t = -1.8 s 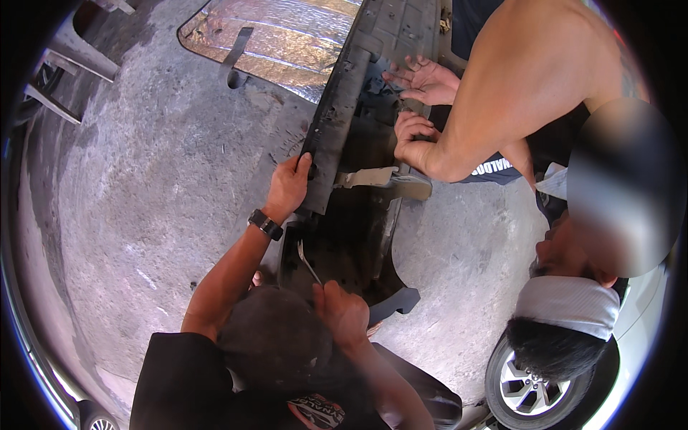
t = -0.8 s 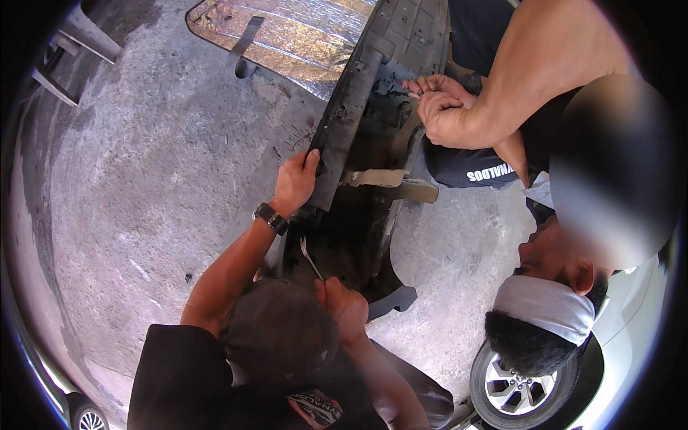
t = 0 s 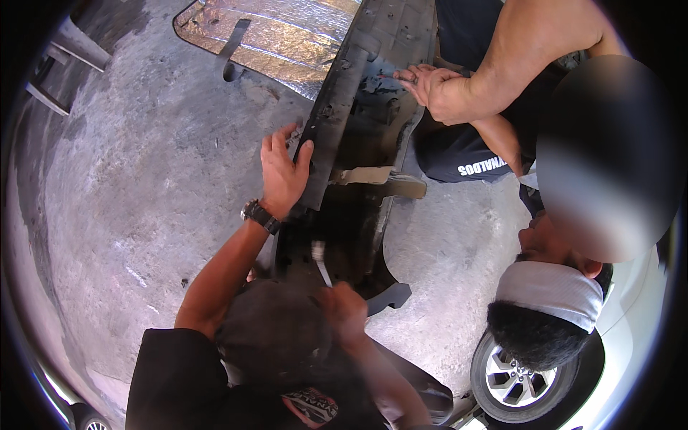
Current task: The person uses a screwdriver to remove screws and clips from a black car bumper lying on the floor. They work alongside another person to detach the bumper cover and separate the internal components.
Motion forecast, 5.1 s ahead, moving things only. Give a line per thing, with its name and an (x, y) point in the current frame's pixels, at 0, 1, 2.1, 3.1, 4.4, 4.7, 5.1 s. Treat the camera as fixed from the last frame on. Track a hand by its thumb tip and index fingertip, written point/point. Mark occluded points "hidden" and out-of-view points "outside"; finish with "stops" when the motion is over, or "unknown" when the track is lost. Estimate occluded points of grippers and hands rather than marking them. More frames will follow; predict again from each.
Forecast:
metal clip pry tool: (324, 270) (388, 101) (428, 220) (432, 251) (405, 254) (395, 254) (401, 254)
black car bumper with metal frame: (365, 145) (367, 145) (363, 145) (409, 168) (417, 167) (411, 170) (414, 196)
black plastic bumper step cover: (337, 86) (343, 82) (339, 86) (384, 110) (420, 111) (417, 111) (442, 117)
left hand: (309, 142)/(293, 131) (324, 141)/(306, 120) (308, 179)/(295, 178) (356, 342)/(360, 297) (299, 237)/(301, 240) (310, 246)/(299, 248) (336, 257)/(305, 237)
right hand: (328, 287)/(335, 294) (387, 110)/(388, 116) (432, 238)/(424, 241) (428, 263)/(419, 272) (398, 264)/(385, 264) (389, 261)/(382, 266) (398, 265)/(393, 270)

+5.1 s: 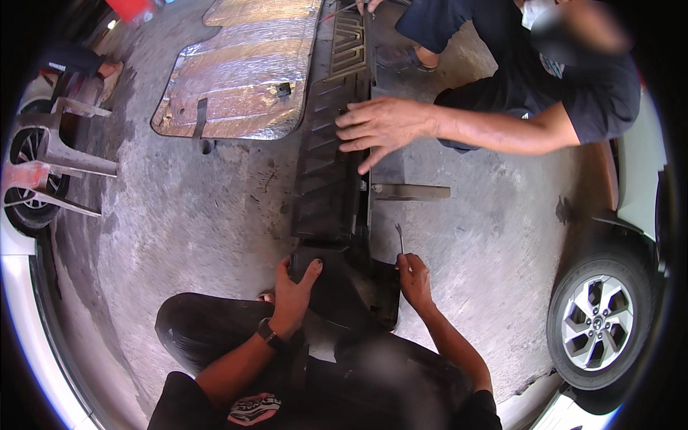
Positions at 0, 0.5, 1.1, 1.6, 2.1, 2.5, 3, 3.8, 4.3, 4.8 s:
metal clip pry tool: (402, 244) (403, 257) (381, 230) (382, 226) (392, 234) (405, 139) hidden hidden hidden hidden
black car bumper with metal frame: (349, 183) (362, 201) (356, 181) (353, 174) (347, 175) (367, 182) (386, 172) (375, 153) (380, 150) (381, 143)
black plastic bumper step cover: (333, 102) (345, 141) (345, 117) (344, 114) (337, 114) (352, 103) (359, 93) (352, 83) (352, 80) (352, 76)
left hand: (316, 264)/(296, 255) (316, 221)/(313, 222) (308, 207)/(315, 213) (306, 204)/(316, 209) (300, 207)/(318, 207) (299, 206)/(318, 205) (365, 209)/(306, 170) (355, 199)/(314, 152) stops
right hand: (401, 256)/(401, 263) (417, 267)/(416, 271) (384, 235)/(379, 240) (385, 231)/(379, 235) (408, 248)/(404, 247) (422, 155)/(420, 158) (393, 115)/(388, 117) (395, 116)/(391, 116) (391, 117)/(389, 118) (380, 118)/(382, 121)

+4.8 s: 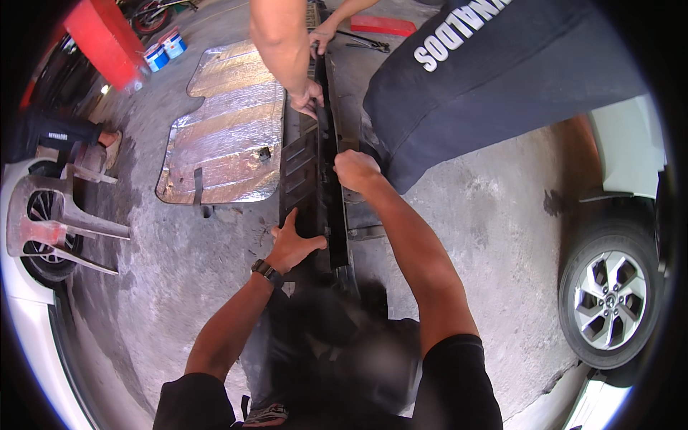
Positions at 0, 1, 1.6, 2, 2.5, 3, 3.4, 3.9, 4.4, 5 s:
metal clip pry tool: hidden (336, 167) (331, 167) (328, 169) (353, 167) (402, 280) (376, 267) (366, 266) (371, 260) (370, 260)
black car bumper with metal frame: (335, 193) (332, 192) (326, 187) (330, 202) (335, 200) (321, 192) (321, 183) (315, 175) (326, 185) (324, 177)
black plastic bumper step cover: (303, 142) (300, 143) (298, 138) (297, 150) (299, 146) (289, 145) (290, 141) (283, 140) (290, 148) (289, 142)
left hand: (323, 245)/(291, 210) (320, 245)/(289, 212) (320, 245)/(284, 212) (318, 247)/(282, 212) (330, 245)/(291, 211) (321, 246)/(285, 212) (324, 247)/(286, 213) (315, 243)/(280, 212) (303, 244)/(284, 215) (307, 243)/(284, 212)
right hand: (339, 170)/(342, 171) (337, 167)/(348, 171) (338, 167)/(349, 171) (333, 170)/(344, 172) (369, 172)/(374, 173) (421, 287)/(418, 293) (388, 272)/(390, 275) (378, 277)/(379, 277) stops

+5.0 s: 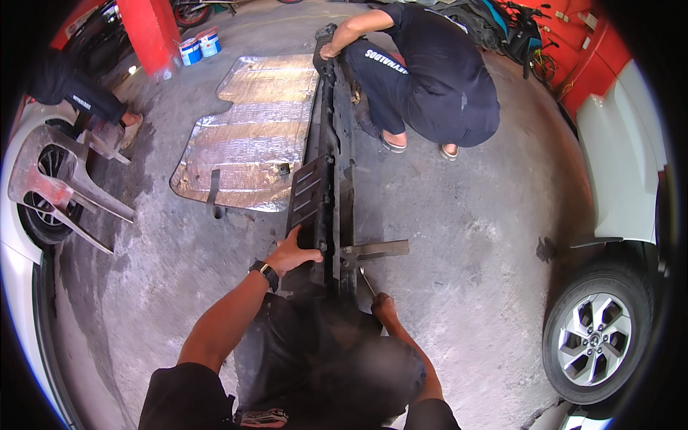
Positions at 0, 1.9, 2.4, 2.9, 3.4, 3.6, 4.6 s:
black car bumper with metal frame: (342, 199) (345, 218) (350, 207) (348, 200) (344, 201) stops
black plastic bumper step cover: (316, 161) (328, 172) (346, 158) (345, 154) stops
left hand: (318, 256)/(298, 226) (371, 267)/(350, 248) (334, 246)/(332, 254) (331, 252)/(338, 255) (359, 257)/(339, 245) (359, 253)/(350, 248) (360, 251)/(336, 244)
right hand: (374, 298)/(376, 301) (378, 290)/(380, 292) (394, 247)/(405, 253) (399, 256)/(408, 268) (402, 251)/(417, 253) (406, 249)/(417, 259) (403, 249)/(414, 260)

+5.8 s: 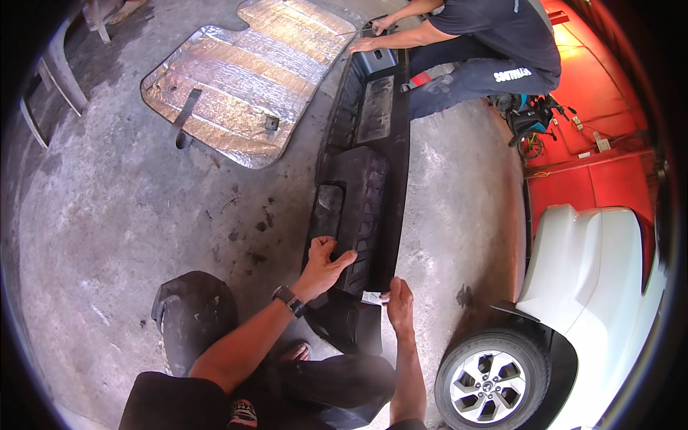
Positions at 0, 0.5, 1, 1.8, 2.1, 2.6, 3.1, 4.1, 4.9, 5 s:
right hand: (393, 278)/(387, 291) (376, 293)/(372, 299) (391, 295)/(375, 309) (391, 297)/(373, 312) (393, 298)/(375, 311) (385, 295)/(371, 308) (388, 297)/(374, 311) stops

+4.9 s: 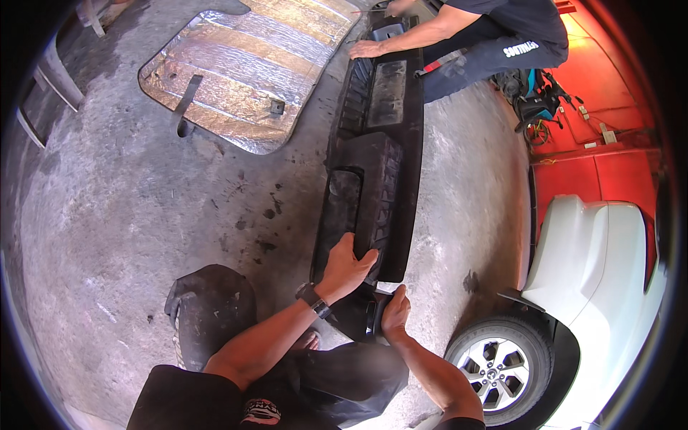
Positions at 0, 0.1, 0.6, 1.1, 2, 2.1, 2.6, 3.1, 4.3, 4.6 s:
black car bumper with metal frame: (357, 181) (358, 182) (357, 179) (356, 179) (359, 180) (359, 180) (353, 187) (377, 185) (367, 188) (351, 185)
black plastic bumper step cover: (382, 133) (383, 134) (383, 132) (381, 131) (384, 132) (383, 134) (387, 104) (362, 70) (261, 88) (260, 97)
left hand: (375, 251)/(361, 248) (375, 252)/(362, 249) (373, 250)/(361, 247) (374, 249)/(360, 247) (378, 249)/(363, 245) (380, 249)/(365, 245) (429, 242)/(408, 247) (359, 200)/(343, 202) (185, 176)/(170, 153) (329, 283)/(295, 240)
right hand: (402, 286)/(387, 299) (402, 286)/(388, 299) (401, 285)/(386, 296) (400, 284)/(387, 296) (404, 284)/(388, 295) (405, 285)/(389, 297) (364, 288)/(361, 285) (378, 273)/(369, 289) (364, 276)/(360, 293) (362, 291)/(357, 306)

